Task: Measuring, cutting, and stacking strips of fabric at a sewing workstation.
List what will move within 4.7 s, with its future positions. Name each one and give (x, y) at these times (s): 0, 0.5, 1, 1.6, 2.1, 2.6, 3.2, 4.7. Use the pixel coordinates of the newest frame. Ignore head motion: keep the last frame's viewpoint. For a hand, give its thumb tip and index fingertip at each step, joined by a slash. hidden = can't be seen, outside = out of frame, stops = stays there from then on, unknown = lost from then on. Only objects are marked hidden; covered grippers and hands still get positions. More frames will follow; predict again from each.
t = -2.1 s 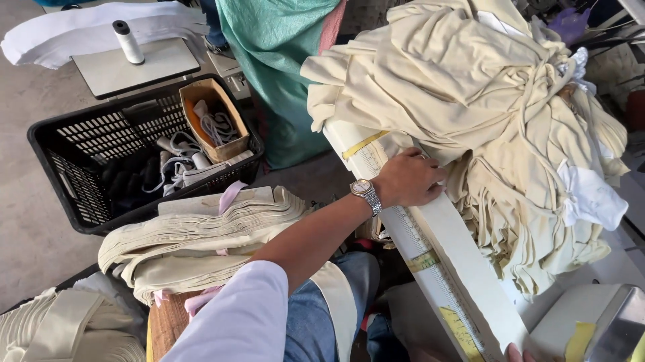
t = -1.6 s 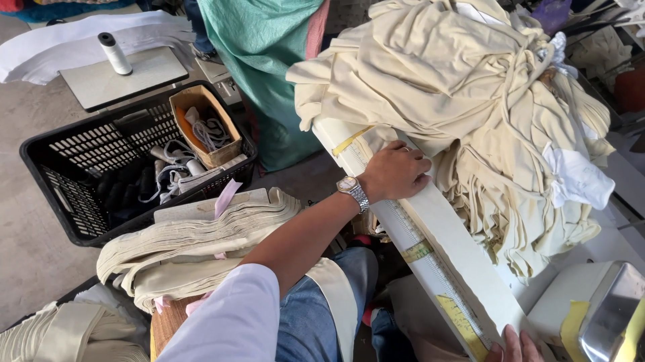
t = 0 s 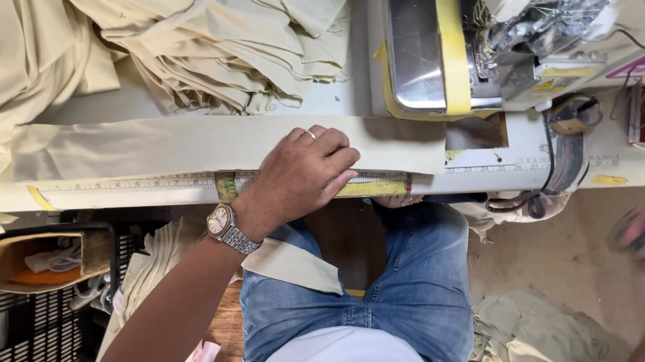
black-handled scissors: hidden (376, 273) (368, 234) (367, 207) (366, 186) (368, 178) (373, 172) (363, 215)
stack of cream fabric strips: (227, 144) (218, 150) (209, 148) (203, 146) (194, 147) (187, 146) (183, 144) (175, 152)
left hand: (353, 173)/(348, 160) (348, 159)/(345, 157) (350, 172)/(346, 163) (349, 164)/(347, 161) (348, 165)/(345, 163) (347, 163)/(344, 164) (348, 164)/(343, 166) (345, 169)/(344, 170)
right hand: (616, 256)/(606, 236) (378, 319)/(364, 267) (363, 270)/(356, 231) (358, 237)/(349, 217) (361, 216)/(346, 203) (362, 200)/(349, 194) (368, 181)/(358, 194) (354, 247)/(348, 219)

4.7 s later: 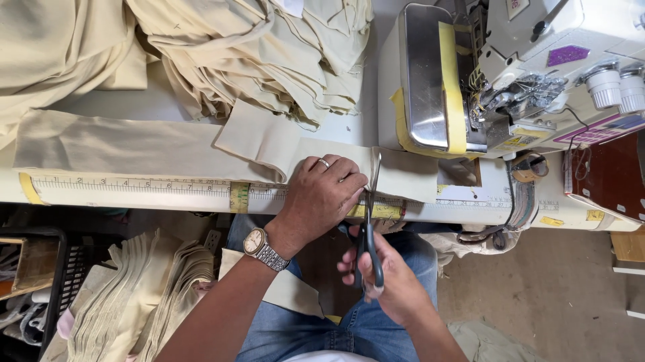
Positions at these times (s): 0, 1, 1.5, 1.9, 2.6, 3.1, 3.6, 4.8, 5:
black-handled scissors: (368, 227) (375, 195) (378, 216) (378, 273) (368, 243) (370, 224) (373, 208) (376, 195) (381, 216)
left hand: (358, 183)/(357, 184) (356, 187)/(356, 185) (317, 163)/(318, 151) (357, 191)/(356, 187) (359, 189)/(358, 183) (355, 186)/(354, 187) (356, 189)/(355, 189) (361, 192)/(355, 189) (341, 177)/(344, 168)
right hand: (363, 254)/(349, 232) (377, 213)/(368, 223) (364, 247)/(359, 228) (370, 307)/(359, 277) (365, 267)/(350, 243) (363, 246)/(348, 233) (371, 233)/(349, 224) (370, 202)/(363, 220) (368, 246)/(361, 225)

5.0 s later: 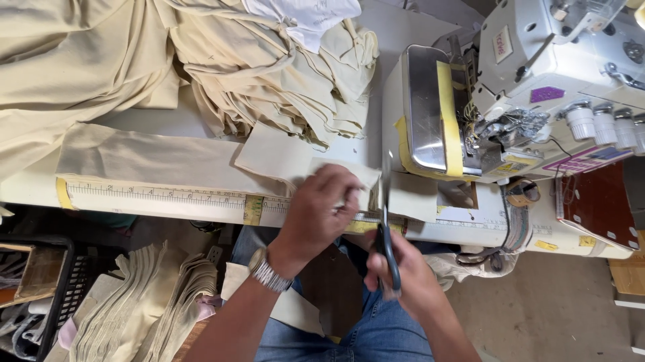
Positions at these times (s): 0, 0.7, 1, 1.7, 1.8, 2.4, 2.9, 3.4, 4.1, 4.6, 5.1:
black-handled scissors: (385, 231) (374, 282) (372, 283) (372, 249) (373, 245) (375, 230) (378, 226) (377, 222) (399, 308) (412, 311) (487, 293)
stack of cream fabric strips: (218, 166) (214, 170) (216, 171) (214, 173) (214, 172) (212, 173) (214, 172) (214, 172) (215, 178) (221, 178) (261, 164)
cream fabric offcuts: (413, 196) (413, 196) (413, 196) (413, 196) (413, 196) (413, 196) (413, 196) (413, 196) (413, 196) (449, 237) hidden
left hand: (350, 192)/(353, 184) (357, 216)/(364, 207) (362, 206)/(361, 209) (359, 214)/(360, 216) (359, 215)/(360, 217) (358, 223)/(363, 219) (359, 226)/(364, 222) (361, 229)/(363, 225) (358, 216)/(364, 211) (359, 218)/(363, 213) (360, 213)/(365, 207)
right hand: (373, 259)/(365, 240) (370, 311)/(355, 287) (367, 310)/(354, 286) (365, 269)/(353, 258) (371, 266)/(353, 254) (375, 249)/(360, 252) (374, 245)/(371, 256) (375, 251)/(376, 255) (408, 342)/(384, 308) (416, 325)/(404, 298) (486, 297)/(479, 300)

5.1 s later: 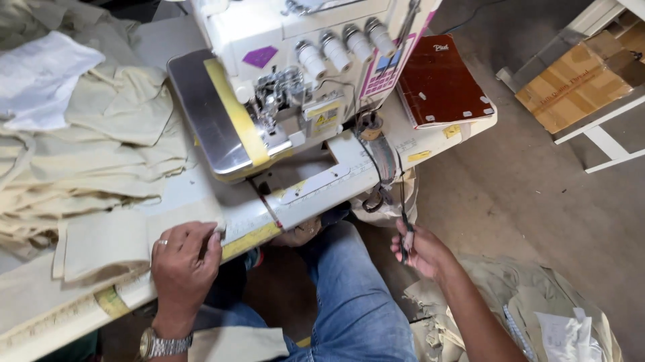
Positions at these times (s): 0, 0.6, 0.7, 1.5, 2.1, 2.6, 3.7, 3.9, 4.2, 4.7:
black-handled scissors: (405, 221) (405, 208) (408, 213) (458, 152) hidden hidden (400, 123) stops
stack of cream fabric strips: (71, 259) (124, 239) (133, 237) (77, 266) (70, 283) (92, 274) (52, 138) outside (191, 240) (163, 255)
left hand: (214, 237)/(214, 230) (215, 234)/(212, 225) (214, 236)/(212, 227) (221, 234)/(220, 224) outside outside unknown
right hand: (398, 227)/(398, 232) (414, 215)/(404, 210) (418, 223)/(399, 220) (505, 167)/(483, 143) unknown

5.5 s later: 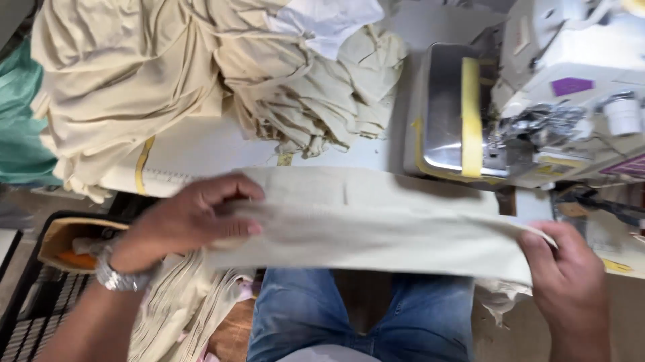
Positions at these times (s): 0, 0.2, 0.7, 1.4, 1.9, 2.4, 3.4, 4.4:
cream fabric strip: (378, 241) (372, 195) (355, 191) (356, 188) (347, 191) (408, 203) (424, 289) (415, 273)
left hand: (255, 229)/(260, 213) (270, 180)/(269, 153) (230, 159)/(234, 137) (337, 226)/(342, 216) (469, 222)/(470, 225) (353, 196)/(371, 167) (443, 268)/(438, 272) (417, 242)/(414, 238)
right hand: (529, 234)/(526, 231) (488, 195)/(492, 193) (470, 201)/(487, 188) (485, 280)/(496, 266) (501, 286)/(496, 273) (501, 222)/(486, 217) (443, 280)/(430, 268) (452, 266)/(439, 261)

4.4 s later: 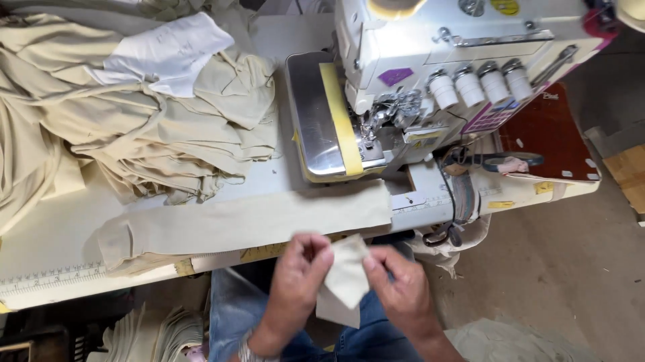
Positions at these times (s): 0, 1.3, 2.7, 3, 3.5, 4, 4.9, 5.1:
cream fabric strip: (343, 279) (329, 91) (387, 301) stops
cream fabric strip: hidden hidden (251, 227) (252, 221) (266, 233) (342, 289) (347, 257) (363, 189)
left hand: (329, 252)/(327, 248) (316, 75)/(318, 71) (372, 209)/(369, 215) (377, 220)/(382, 213) (65, 278)/(56, 238) (342, 268)/(344, 270) (334, 242)/(331, 231) (355, 174)/(361, 172)
right hand: (367, 262)/(358, 259) (379, 162)/(383, 154) (421, 263)/(415, 246) (380, 217)/(373, 211) (411, 217)/(409, 220) (355, 273)/(343, 265) (370, 233)/(361, 239) (384, 180)/(386, 173)

